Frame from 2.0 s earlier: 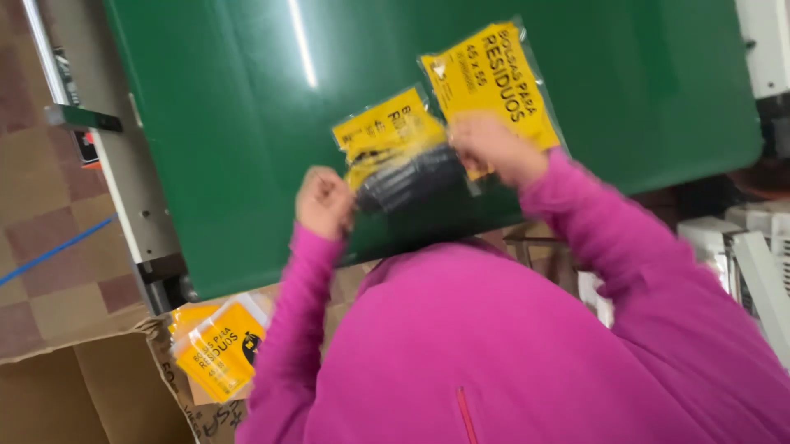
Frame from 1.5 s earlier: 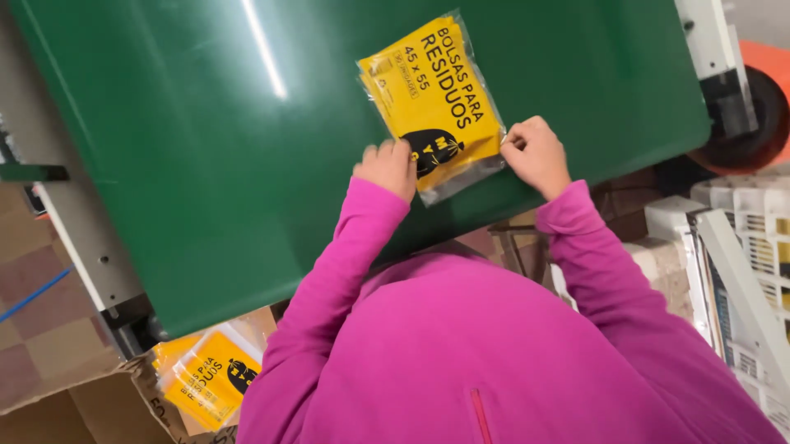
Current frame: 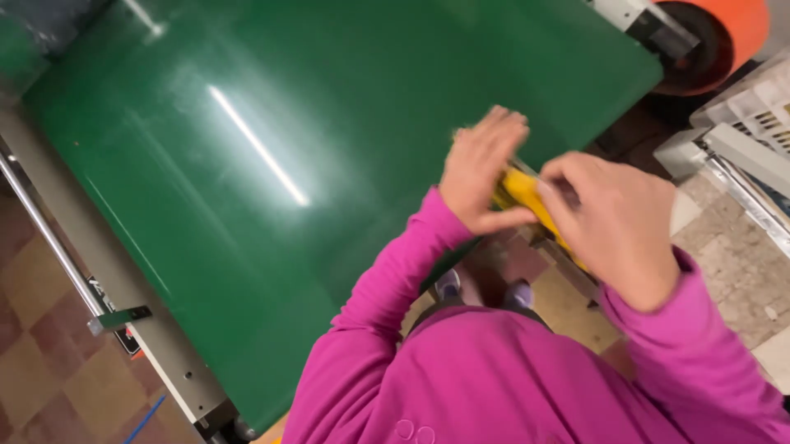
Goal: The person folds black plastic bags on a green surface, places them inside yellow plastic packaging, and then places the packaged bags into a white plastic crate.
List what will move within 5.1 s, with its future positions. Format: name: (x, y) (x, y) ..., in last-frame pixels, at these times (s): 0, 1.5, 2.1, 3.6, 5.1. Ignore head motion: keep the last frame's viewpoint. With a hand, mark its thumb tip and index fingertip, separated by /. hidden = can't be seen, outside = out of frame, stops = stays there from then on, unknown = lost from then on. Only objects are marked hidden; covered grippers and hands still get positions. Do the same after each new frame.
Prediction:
yellow printed plastic package: (528, 197) (707, 237) (693, 238) (733, 223) (720, 231)
yellow printed plastic package: (543, 218) (767, 302) stops
white heat sealer arm with black handle: (753, 160) (753, 160) (753, 160) outside outside
left hand: (535, 212)/(521, 125) (734, 174)/(705, 175) (719, 171)/(688, 177) (767, 265)/(779, 212) (756, 251)/(735, 198)
right hand: (539, 182)/(547, 181) outside outside outside outside

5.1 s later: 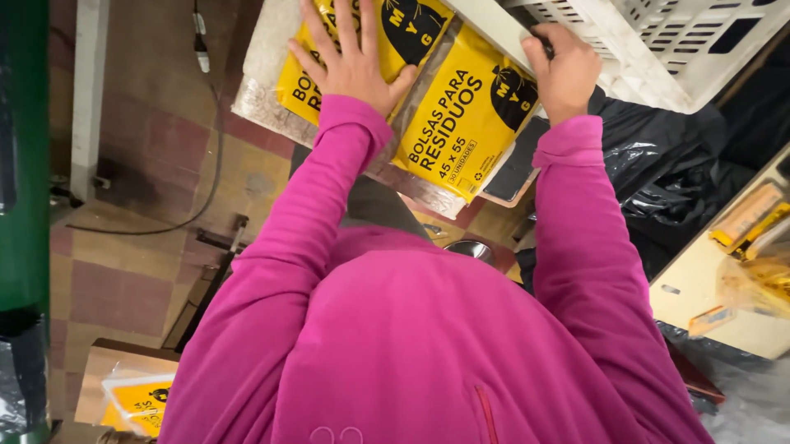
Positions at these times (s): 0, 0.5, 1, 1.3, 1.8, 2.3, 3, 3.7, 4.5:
yellow printed plastic package: (364, 55) (360, 57) (362, 55) (363, 52) (362, 51) (362, 48) (373, 46) (365, 70) (361, 130)
yellow printed plastic package: (467, 113) (467, 113) (467, 113) (467, 113) (467, 113) (467, 113) (470, 115) (493, 164) (396, 59)
white heat sealer arm with black handle: (488, 19) (490, 22) (486, 18) (486, 16) (485, 15) (486, 12) outside outside outside
left hand: (413, 68)/outside (399, 70)/(346, 3) (394, 66)/outside (396, 64)/outside (395, 62)/outside (396, 60)/outside (375, 46)/outside (337, 39)/(326, 35) (368, 110)/(360, 53)
right hand: (529, 40)/(538, 30) (529, 38)/(537, 28) (529, 38)/(536, 29) (527, 38)/(536, 31) (528, 37)/(536, 30) (528, 35)/(539, 29) (530, 84)/(554, 58) (507, 177)/(523, 154) (403, 124)/(426, 14)

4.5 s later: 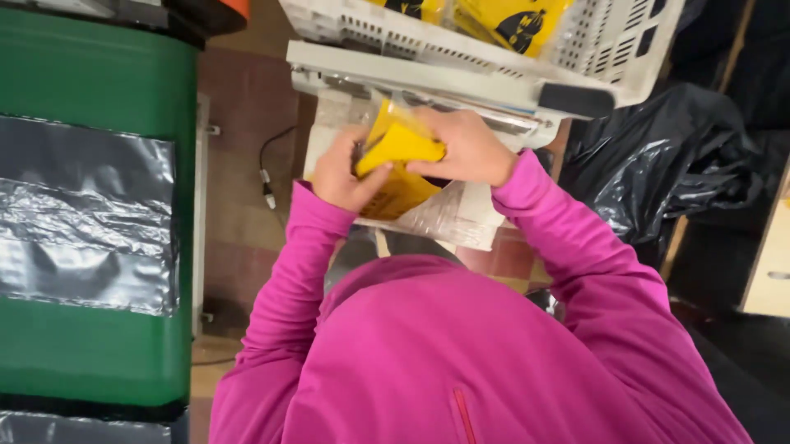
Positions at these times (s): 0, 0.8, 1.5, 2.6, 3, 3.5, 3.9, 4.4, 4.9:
black plastic bag bundle: (86, 428) outside outside outside outside outside outside outside (41, 416)
left hand: (390, 171)/(376, 139) (211, 414)/(161, 430) outside outside outside outside outside outside (26, 426)/(38, 430)
right hand: (415, 172)/(407, 104) outside outside/(56, 435) outside outside outside outside outside (92, 372)/(96, 375)

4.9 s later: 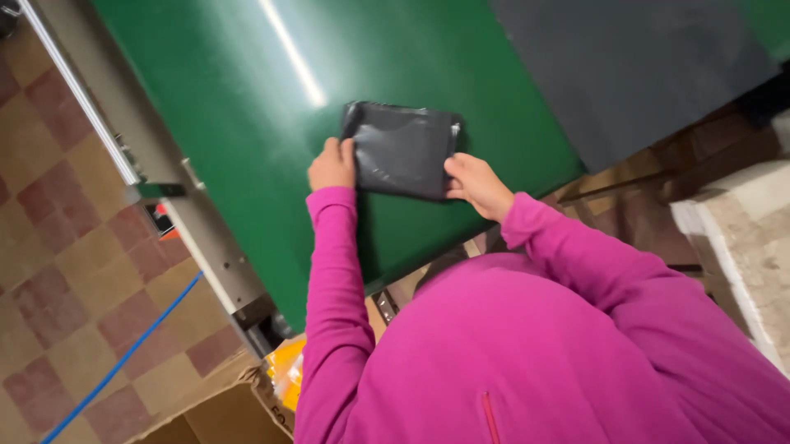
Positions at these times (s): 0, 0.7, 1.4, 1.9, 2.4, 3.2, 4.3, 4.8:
black plastic bag bundle: (636, 68) outside outside outside outside (621, 31) (555, 79) (631, 74)
yellow printed plastic package: (288, 372) (288, 372) (288, 372) (288, 372) (288, 372) (288, 372) (288, 372) (344, 367)
left hand: (349, 141)/(337, 150) (598, 161)/(601, 145) (484, 58)/(474, 57) (461, 71)/(455, 72) (545, 33)/outside (591, 138)/(585, 138) (554, 156)/(540, 148) (373, 335)/(363, 344)
right hand: (454, 158)/(442, 162) (717, 114)/(696, 86) outside outside (603, 54)/(607, 11) (595, 128)/(580, 101) (594, 35)/(613, 32) unknown

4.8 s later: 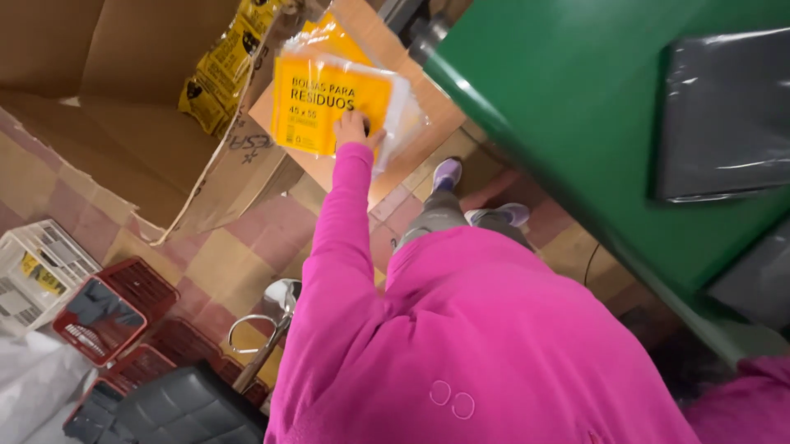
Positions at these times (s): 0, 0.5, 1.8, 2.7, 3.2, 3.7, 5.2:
black plastic bag bundle: (726, 117) (726, 117) (726, 117) (726, 117) (663, 103) (683, 149) (636, 239)
black plastic bag bundle: outside outside (696, 292) (729, 319) hidden hidden hidden
yellow printed plastic package: (336, 106) (427, 43) outside (785, 254) outside outside outside
yellow printed plastic package: hidden hidden (304, 93) (304, 93) (304, 93) (302, 92) (681, 71)
left hand: (381, 129)/(368, 121) (439, 41)/(441, 40) outside (730, 268)/(728, 257) (721, 42)/outside (390, 104)/(383, 99) (675, 143)/(679, 134)

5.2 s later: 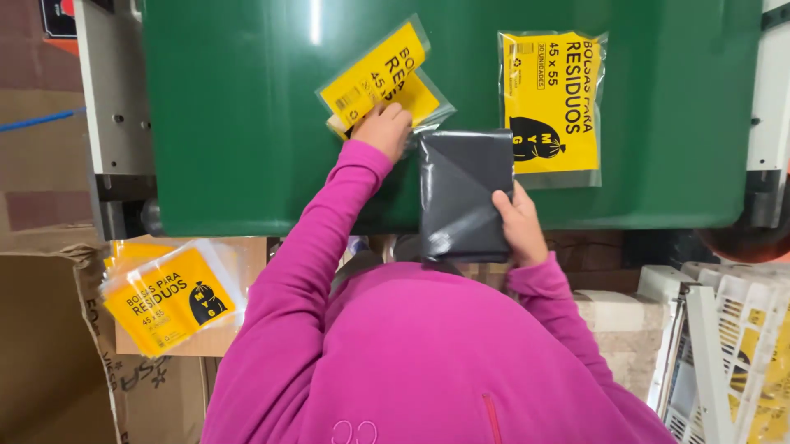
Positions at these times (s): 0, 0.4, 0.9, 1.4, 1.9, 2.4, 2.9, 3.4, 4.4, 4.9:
black plastic bag bundle: (467, 195) (413, 196) (402, 188) (426, 222) hidden hidden hidden hidden hidden hidden
yellow printed plastic package: (552, 109) (552, 109) (552, 109) (552, 109) (552, 109) hidden hidden hidden (600, 414) (608, 415)
yellow printed plastic package: (383, 86) (370, 78) (363, 76) (407, 161) (542, 96) (528, 99) (542, 100) (605, 250) (587, 334) (588, 324)
left hand: (409, 131)/(406, 125) (417, 135)/(410, 122) (346, 154)/(333, 148) (372, 199)/(365, 198) (511, 133)/(513, 124) (596, 141)/(603, 75) (593, 152)/(608, 82) (663, 304)/(697, 283) (662, 330)/(650, 322) (672, 315)/(660, 303)
right hand: (494, 194)/(489, 177) (438, 185)/(441, 169) (438, 128)/(442, 128) (480, 185)/(487, 190) (618, 143)/(620, 148) (594, 164)/(594, 169) (615, 162)/(614, 162) (760, 339)/(785, 335) (644, 443)/(645, 441) outside

